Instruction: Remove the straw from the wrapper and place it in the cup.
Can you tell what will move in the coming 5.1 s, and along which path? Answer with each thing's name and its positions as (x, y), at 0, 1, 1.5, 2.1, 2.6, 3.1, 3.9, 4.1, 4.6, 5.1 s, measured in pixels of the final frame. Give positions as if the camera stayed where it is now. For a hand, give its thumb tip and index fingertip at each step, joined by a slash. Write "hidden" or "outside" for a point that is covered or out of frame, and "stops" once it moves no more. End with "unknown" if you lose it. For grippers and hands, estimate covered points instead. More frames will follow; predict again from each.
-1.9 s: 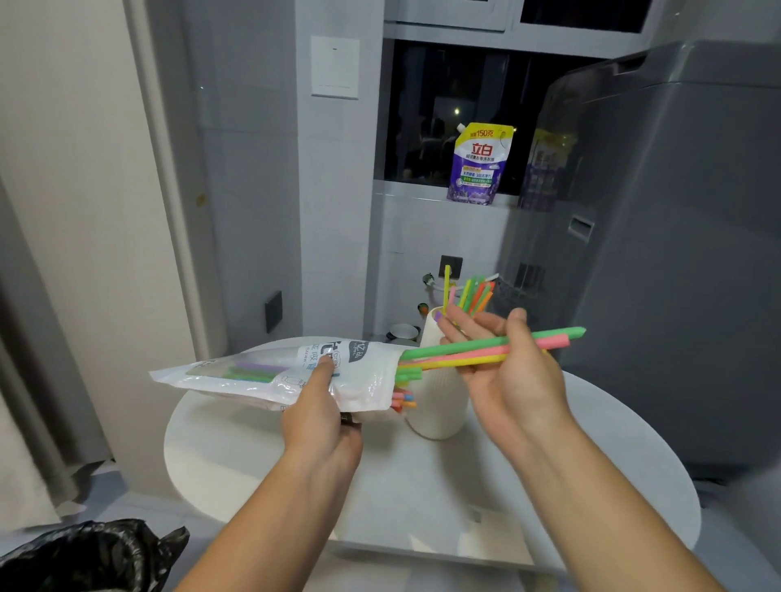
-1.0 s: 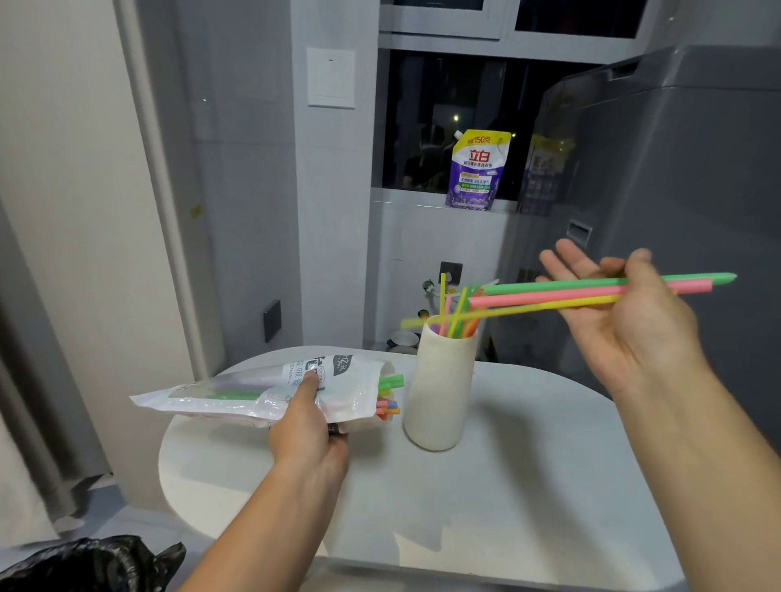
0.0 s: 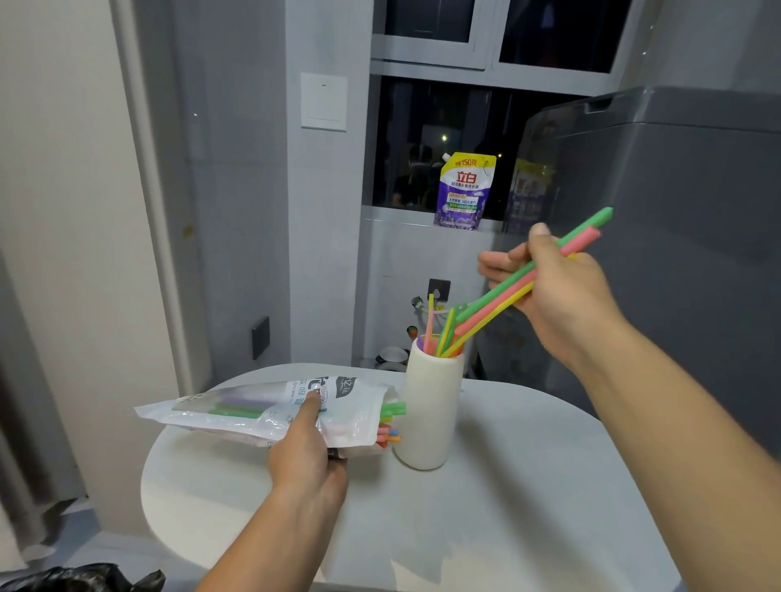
plastic straw bag: (275, 411) (286, 417) (286, 414) (265, 370) (263, 384) (260, 390) (263, 394) (259, 396) (253, 398) (251, 403)
bunch of green, pink and yellow straws: (512, 287) (447, 340) (447, 340) (447, 340) (447, 340) (447, 340) (447, 340) (447, 340) (447, 340) hidden
bunch of green straws: (307, 410) (319, 415) (319, 414) (316, 381) (324, 394) (337, 394) (346, 399) (360, 402) (398, 388) (458, 341)
left hand: (326, 392)/(322, 393) (334, 396)/(338, 405) (334, 392)/(335, 396) (328, 363)/(304, 359) (324, 372)/(296, 365) (325, 371)/(297, 367) (325, 373)/(305, 368) (320, 372)/(301, 366) (312, 373)/(295, 372) (308, 381)/(294, 380)
right hand: (537, 228)/(512, 259) (430, 300)/(461, 256) (441, 276)/(440, 263) (429, 393)/(407, 432) (437, 388)/(416, 425) (417, 396)/(411, 424) (422, 397)/(419, 419) (434, 381)/(437, 405) (453, 368)/(447, 400) (486, 301)/(481, 347)

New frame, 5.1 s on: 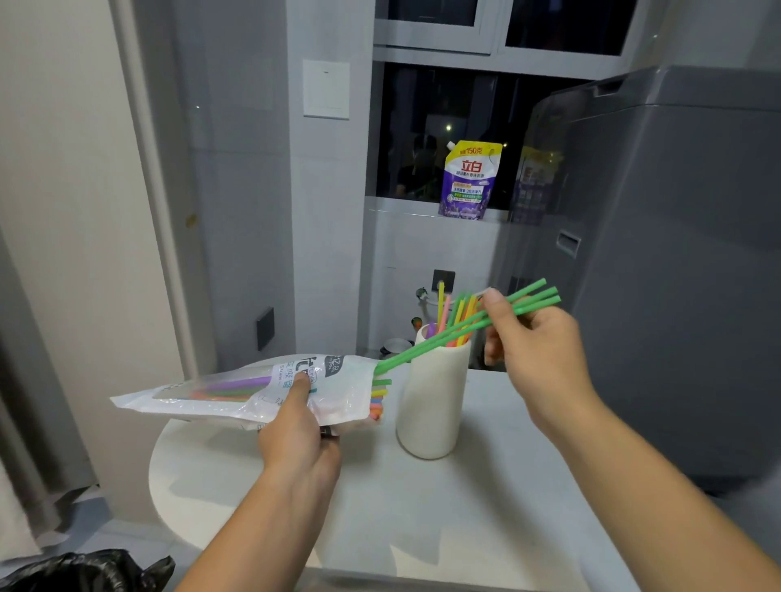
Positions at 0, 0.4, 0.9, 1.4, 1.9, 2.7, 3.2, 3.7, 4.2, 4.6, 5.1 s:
plastic straw bag: (256, 393) (253, 396) (263, 398) (265, 396) (268, 397) (276, 393) (275, 333) (297, 362) (289, 375) (269, 378) (277, 384)
bunch of green straws: (464, 330) (507, 267) (518, 263) (511, 260) (478, 278) (442, 324) (447, 320) stops
bunch of purple, green and pink straws: hidden hidden hidden hidden hidden hidden (300, 335) (345, 369) (344, 376) (354, 374) (374, 379)
left hand: (313, 371)/(299, 370) (310, 371)/(297, 372) (317, 373)/(303, 374) (317, 375)/(303, 375) (321, 375)/(308, 375) (323, 369)/(312, 366) (345, 340)/(318, 327) (358, 358)/(347, 347) (352, 367)/(341, 360) (337, 363)/(319, 352) (343, 367)/(328, 358)
right hand: (493, 288)/(488, 335) (544, 205)/(541, 243) (542, 198)/(551, 240) (536, 193)/(545, 232) (486, 222)/(497, 245) (453, 271)/(454, 265) (454, 383)/(403, 389) (448, 383)/(426, 384) (438, 376)/(427, 403) (454, 381)/(445, 388) (446, 364)/(444, 376)

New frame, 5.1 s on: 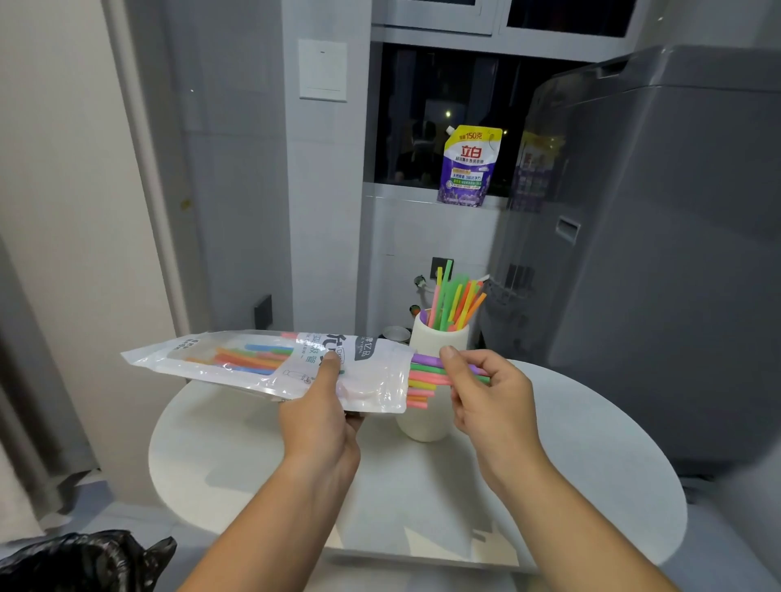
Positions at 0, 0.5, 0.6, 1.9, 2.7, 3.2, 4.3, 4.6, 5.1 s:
plastic straw bag: (275, 367) (285, 367) (284, 368) (251, 378) (246, 379) (271, 378) (300, 384) stops
bunch of purple, green and pink straws: (372, 363) (376, 362) (376, 363) (481, 298) (525, 274) (546, 247) (548, 218) (544, 217) (554, 209)
single pink straw: hidden hidden hidden (481, 310) (513, 287) (535, 262) (540, 243) (536, 244) (544, 236)
bunch of blue, pink and yellow straws: hidden hidden hidden (332, 360) (331, 366) (356, 376) (379, 388) stops
left hand: (341, 350)/(326, 342) (345, 352)/(326, 343) (345, 352)/(326, 343) (309, 350)/(302, 349) (307, 356)/(296, 356) (333, 355)/(325, 354) (359, 366)/(350, 359) stops
right hand: (444, 347)/(442, 359) (445, 346)/(441, 367) (438, 349)/(430, 367) (537, 258)/(542, 275) (598, 239)/(602, 254) (608, 197)/(615, 213) (574, 179)/(589, 184) (564, 183)/(581, 185) (585, 174)/(594, 175)

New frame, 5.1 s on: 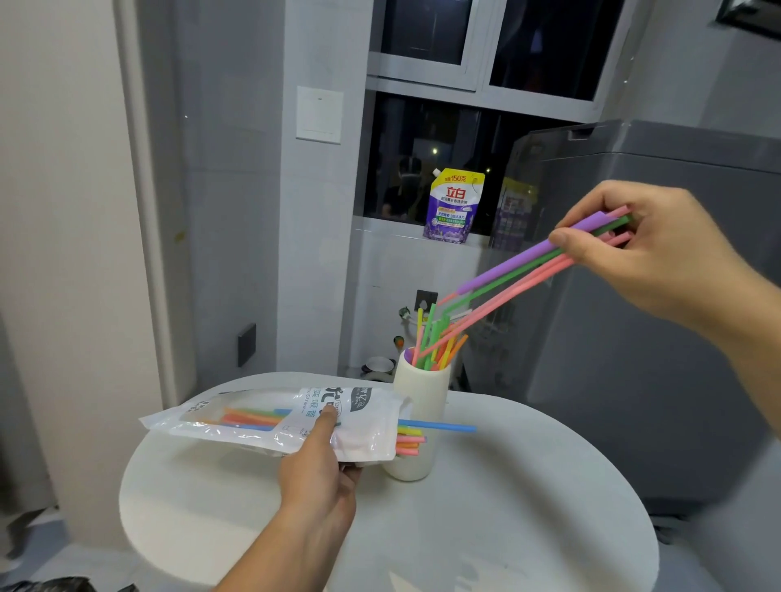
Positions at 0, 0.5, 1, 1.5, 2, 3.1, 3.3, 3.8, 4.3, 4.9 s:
plastic straw bag: (278, 422) (280, 421) (282, 421) (280, 422) (279, 422) (271, 434) (267, 440) (269, 441) (282, 439) (266, 430)
bunch of purple, green and pink straws: (527, 267) (527, 260) (518, 263) (511, 277) (474, 282) (446, 314) (441, 315) stops
single pink straw: (519, 290) (526, 283) (510, 285) (500, 302) (461, 316) (434, 347) (427, 357) (420, 362) (443, 347) (495, 291)
bunch of blue, pink and yellow straws: (360, 425) (361, 425) (362, 424) (360, 425) (359, 426) (341, 438) (337, 446) (338, 445) (348, 440) (338, 428)
left hand: (340, 404)/(330, 398) (342, 400)/(339, 395) (338, 406)/(326, 401) (333, 403)/(325, 399) (331, 402)/(323, 400) (331, 418)/(330, 419) (329, 427)/(322, 424) (328, 429)/(323, 426) (338, 427)/(343, 428) (325, 415)/(320, 413)
right hand: (553, 239)/(561, 240) (555, 227)/(566, 234) (553, 219)/(561, 228) (539, 234)/(549, 242) (487, 232)/(497, 241) (450, 287)/(461, 291) (443, 298)/(451, 303) (445, 308)/(447, 313) (467, 284)/(466, 303) (531, 224)/(531, 242)

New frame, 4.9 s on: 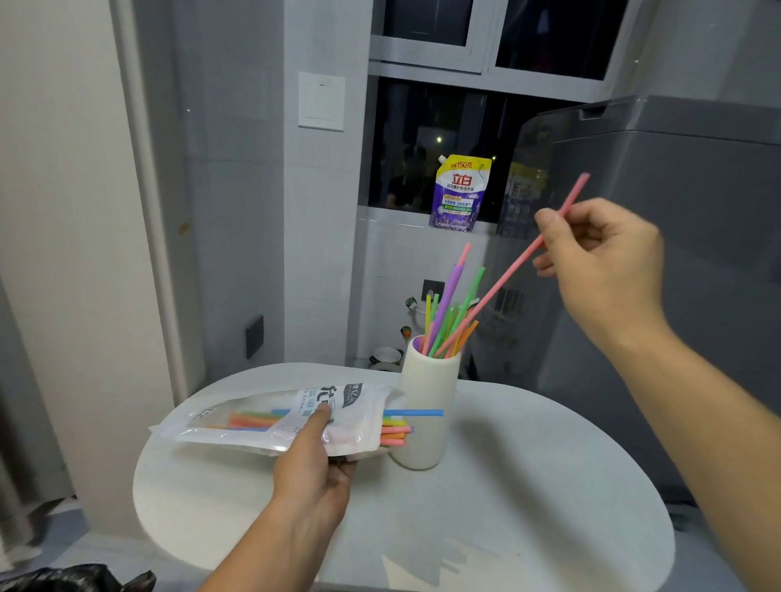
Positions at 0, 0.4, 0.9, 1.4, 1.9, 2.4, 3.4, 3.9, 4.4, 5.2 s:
plastic straw bag: (276, 420) (282, 421) (282, 422) (270, 407) (262, 394) (278, 402) (267, 407) stops
bunch of purple, green and pink straws: (445, 305) (445, 305) (432, 333) (430, 332) (430, 332) (430, 332) (430, 332) (430, 332) hidden hidden
single pink straw: (510, 271) (454, 332) (450, 339) (450, 339) (450, 339) (450, 339) (450, 339) hidden hidden hidden
bunch of blue, pink and yellow straws: (348, 417) (354, 420) (353, 423) (343, 406) (348, 397) (392, 389) (439, 365) (505, 315) (539, 273) (501, 258)
left hand: (334, 404)/(329, 402) (341, 407)/(339, 405) (339, 406)/(335, 404) (326, 387)/(324, 385) (323, 375)/(313, 368) (334, 385)/(324, 379) (319, 386)/(311, 384) (310, 388)/(306, 387) stops
right hand: (545, 204)/(545, 222) (448, 284)/(471, 276) (412, 279)/(414, 283) (470, 286)/(472, 315) (421, 400)/(413, 417) (458, 375)/(454, 392) (496, 332)/(493, 363) (562, 259)/(566, 293) (592, 210)/(589, 246) (526, 188)/(533, 210)

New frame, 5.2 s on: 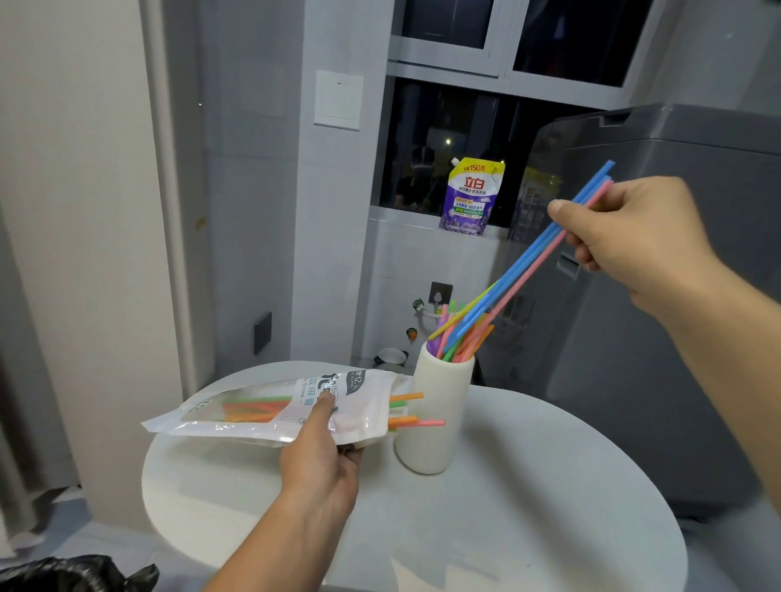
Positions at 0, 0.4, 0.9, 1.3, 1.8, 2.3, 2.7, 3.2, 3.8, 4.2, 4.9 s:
bunch of blue, pink and yellow straws: (525, 265) (529, 254) (517, 249) (516, 243) (510, 251) (508, 258) (498, 259) (485, 261) (494, 254) (488, 262) (477, 284)
left hand: (323, 388)/(321, 389) (326, 390)/(324, 389) (329, 390)/(325, 387) (329, 390)/(324, 388) (328, 390)/(325, 388) (330, 390)/(326, 388) (335, 392)/(332, 389) stops
right hand: (554, 194)/(561, 217) (553, 174)/(565, 198) (537, 172)/(549, 190) (539, 167)/(550, 184) (528, 178)/(540, 197) (527, 186)/(539, 205) (509, 188)/(523, 205) (494, 196)/(508, 212) (503, 189)/(517, 207) (494, 203)/(506, 216) (475, 235)/(490, 247)

